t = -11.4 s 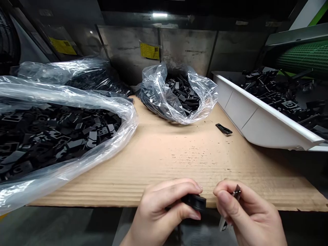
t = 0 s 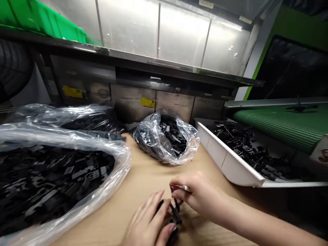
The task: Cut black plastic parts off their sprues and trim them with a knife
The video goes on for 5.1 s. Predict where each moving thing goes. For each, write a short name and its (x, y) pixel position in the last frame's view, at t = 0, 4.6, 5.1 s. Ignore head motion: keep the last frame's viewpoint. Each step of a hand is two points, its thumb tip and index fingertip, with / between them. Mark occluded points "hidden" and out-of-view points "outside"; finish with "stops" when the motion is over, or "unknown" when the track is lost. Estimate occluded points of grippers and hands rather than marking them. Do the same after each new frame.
black plastic sprue: (175, 213) (211, 189) (211, 189)

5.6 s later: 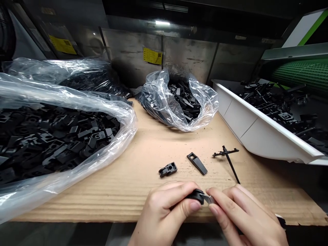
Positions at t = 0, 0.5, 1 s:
left hand: (201, 199)/(205, 205) (202, 200)/(210, 198) (199, 205)/(199, 191)

